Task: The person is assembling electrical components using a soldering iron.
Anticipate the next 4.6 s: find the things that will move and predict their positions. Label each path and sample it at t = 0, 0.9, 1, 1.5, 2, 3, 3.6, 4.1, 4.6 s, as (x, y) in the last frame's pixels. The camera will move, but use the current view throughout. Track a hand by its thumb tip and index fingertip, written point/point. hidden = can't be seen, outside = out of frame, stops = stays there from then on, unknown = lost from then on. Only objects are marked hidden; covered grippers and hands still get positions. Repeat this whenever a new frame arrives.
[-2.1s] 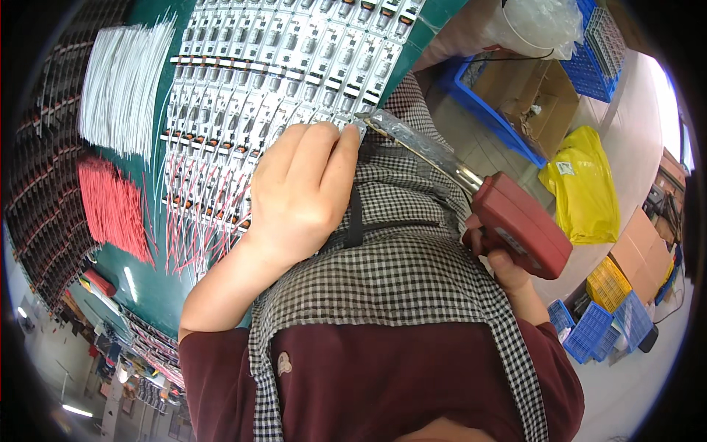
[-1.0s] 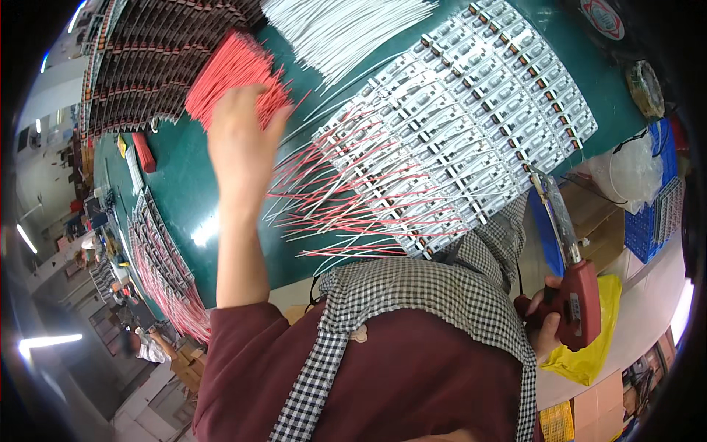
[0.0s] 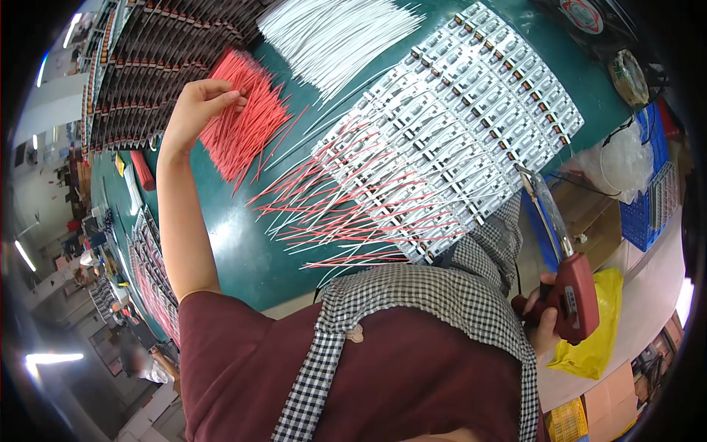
dark red soldering gun: (574, 277) (571, 282) (571, 282) (569, 283) (573, 285) (658, 212) (539, 154) (533, 160) (534, 172)
small bunch of red wires: (237, 116) (237, 113) (243, 117) (230, 110) (215, 149) (347, 145) (404, 88) (411, 86) (411, 87)
left hand: (236, 93)/(239, 89) (241, 93)/(239, 84) (251, 100)/(249, 89) (224, 86)/(228, 79) (206, 137)/(208, 126) (379, 108)/(402, 93) (389, 99)/(399, 84) (391, 100)/(396, 88) (391, 102)/(392, 94)
right hand: (549, 313)/(559, 273) (544, 319)/(558, 276) (543, 319)/(556, 277) (542, 319)/(556, 277) (546, 318)/(558, 277) (600, 258)/(624, 192) (512, 207)/(521, 153) (506, 206)/(523, 166) (493, 220)/(510, 177)

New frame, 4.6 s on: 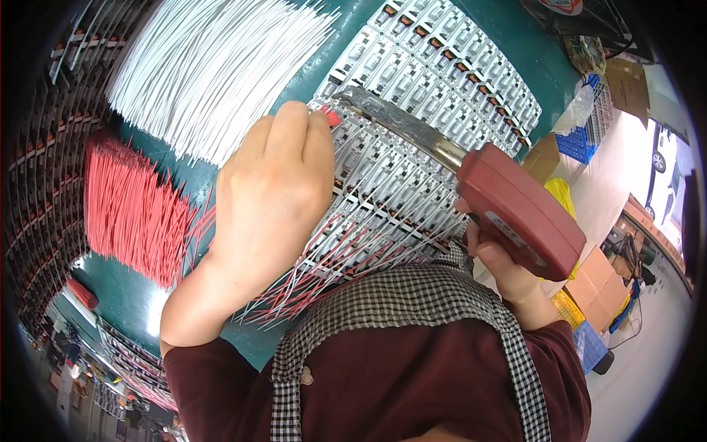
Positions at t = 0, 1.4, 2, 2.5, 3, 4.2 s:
dark red soldering gun: (494, 185) (493, 197) (500, 204) (496, 213) (496, 215) (501, 220)
small bunch of red wires: (330, 119) (347, 129) (346, 129) (360, 133) (356, 137) (351, 133)
left hand: (310, 147)/(308, 140) (326, 149)/(326, 145) (325, 147)/(325, 146) (334, 158)/(342, 139) (331, 160)/(339, 141) (324, 154)/(339, 125)
right hand: (457, 248)/(465, 191) (462, 261)/(472, 211) (463, 265)/(472, 213) (465, 266)/(471, 216) (471, 272)/(479, 223) (474, 274)/(485, 209)

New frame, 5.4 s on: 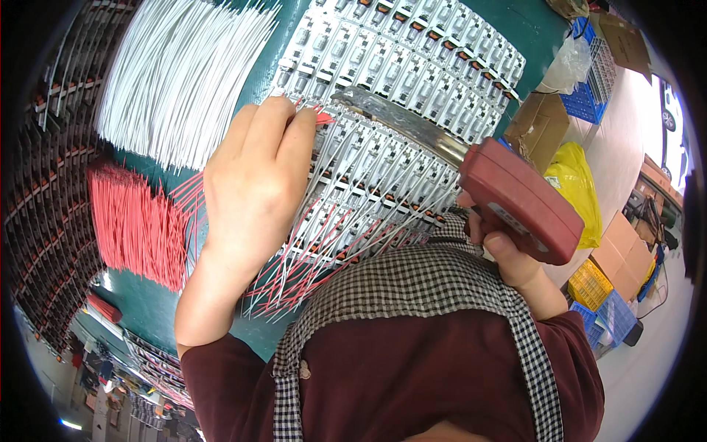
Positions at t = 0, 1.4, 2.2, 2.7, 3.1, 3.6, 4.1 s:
dark red soldering gun: (496, 179) (486, 186) (506, 193) (490, 192) (505, 201) (498, 202) (494, 203)
small bunch of red wires: (320, 118) (342, 123) (359, 127) (358, 131) (355, 128) (371, 134) (372, 136)
left hand: (296, 144)/(303, 111) (318, 147)/(326, 120) (330, 160)/(343, 127) (333, 158)/(344, 131) (332, 155)/(340, 129) (347, 158)/(358, 130) (346, 162)/(360, 130)
right hand: (481, 243)/(476, 173) (462, 249)/(464, 195) (487, 250)/(489, 178) (461, 245)/(468, 192) (473, 252)/(479, 197) (469, 252)/(472, 204) (466, 251)/(473, 198)

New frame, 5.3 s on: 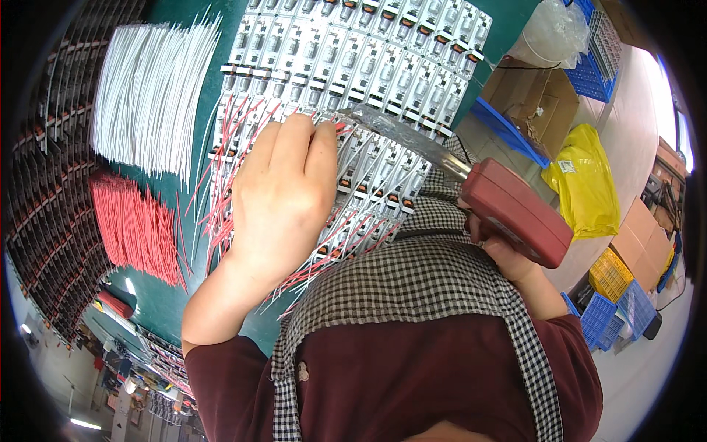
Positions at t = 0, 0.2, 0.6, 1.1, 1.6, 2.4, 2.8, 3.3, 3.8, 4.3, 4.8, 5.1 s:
dark red soldering gun: (494, 193) (491, 193) (502, 199) (494, 197) (510, 203) (501, 203) (515, 209) (510, 209) (519, 211) (511, 213) (518, 213) (524, 218)
small bunch of red wires: (339, 129) (338, 130) (357, 134) (357, 136) (355, 138) (369, 141) (381, 146) (383, 145) (382, 145) (396, 151) (395, 151) (406, 152)
left hand: (316, 155)/(321, 132) (316, 155)/(323, 129) (321, 167)/(346, 133) (324, 162)/(342, 130) (331, 161)/(339, 134) (344, 166)/(355, 137) (358, 170)/(370, 142) (365, 163)/(372, 147) (362, 164)/(368, 146) (376, 167)/(383, 150) (372, 168)/(382, 150) (382, 175)/(396, 151)
right hand: (464, 245)/(467, 198) (466, 245)/(467, 199) (472, 247)/(474, 204) (466, 244)/(473, 196) (489, 250)/(486, 207) (478, 251)/(483, 197) (492, 256)/(490, 205) (487, 256)/(489, 205) (489, 255)/(491, 209) (491, 259)/(493, 209) (491, 263)/(494, 208) (513, 264)/(507, 205)

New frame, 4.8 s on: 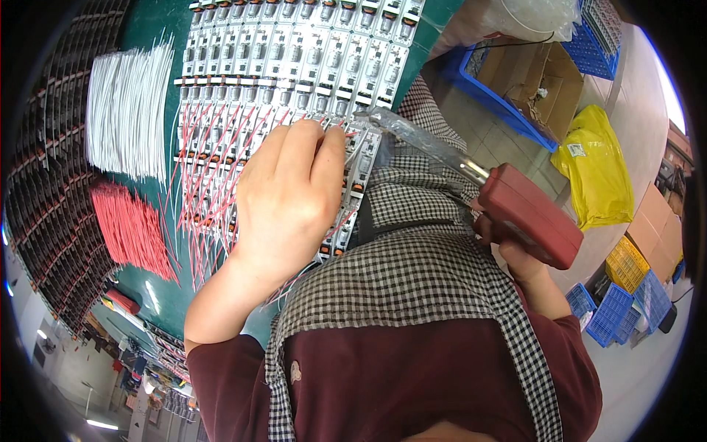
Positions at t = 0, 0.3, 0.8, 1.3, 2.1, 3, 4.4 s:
dark red soldering gun: (510, 197) (515, 201) (505, 201) (504, 201) (518, 196) (652, 102) (614, 103)
small bunch of red wires: (348, 135) (360, 135) (364, 134) (362, 132) hidden hidden hidden
left hand: (327, 155)/(332, 135) (339, 162)/(347, 135) (348, 161)/(353, 139) (347, 160)/(354, 136) (349, 169)/(356, 143) (339, 176)/(348, 145) (142, 172)/(139, 172)
right hand: (480, 253)/(484, 192) (502, 253)/(498, 188) (482, 252)/(484, 200) (481, 246)/(482, 201) (493, 246)/(492, 179) (618, 122)/(615, 66) (625, 118)/(607, 81)

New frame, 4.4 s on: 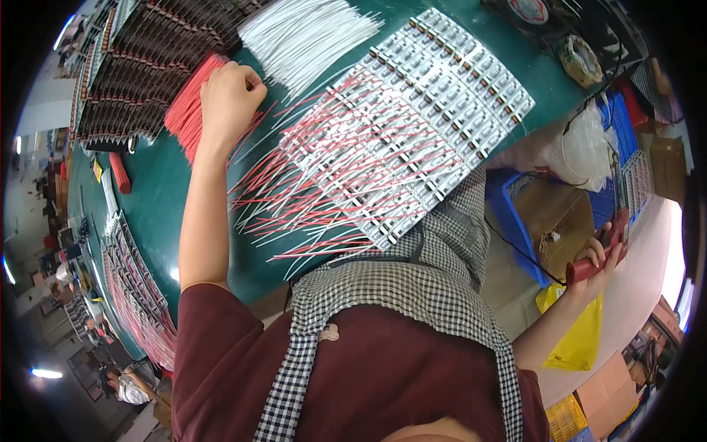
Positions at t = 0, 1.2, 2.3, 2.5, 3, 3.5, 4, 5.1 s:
dark red soldering gun: (613, 238) (529, 269) (566, 249) (570, 217) (568, 200) (565, 201) (561, 201) (559, 199)
small bunch of white wires: hidden hidden hidden hidden (317, 59) (315, 58) (306, 52) outside
left hand: (258, 84)/(253, 83) (445, 190)/(465, 172) (419, 149)/(432, 129) (340, 52)/(339, 37) (334, 44)/(333, 38) (334, 42)/(334, 40) (323, 31)/(320, 29) outside
right hand: (618, 248)/(614, 221) (506, 295)/(507, 258) (545, 277)/(548, 242) (552, 248)/(554, 214) (549, 230)/(553, 199) (547, 231)/(550, 201) (543, 231)/(545, 201) (540, 230)/(542, 198)

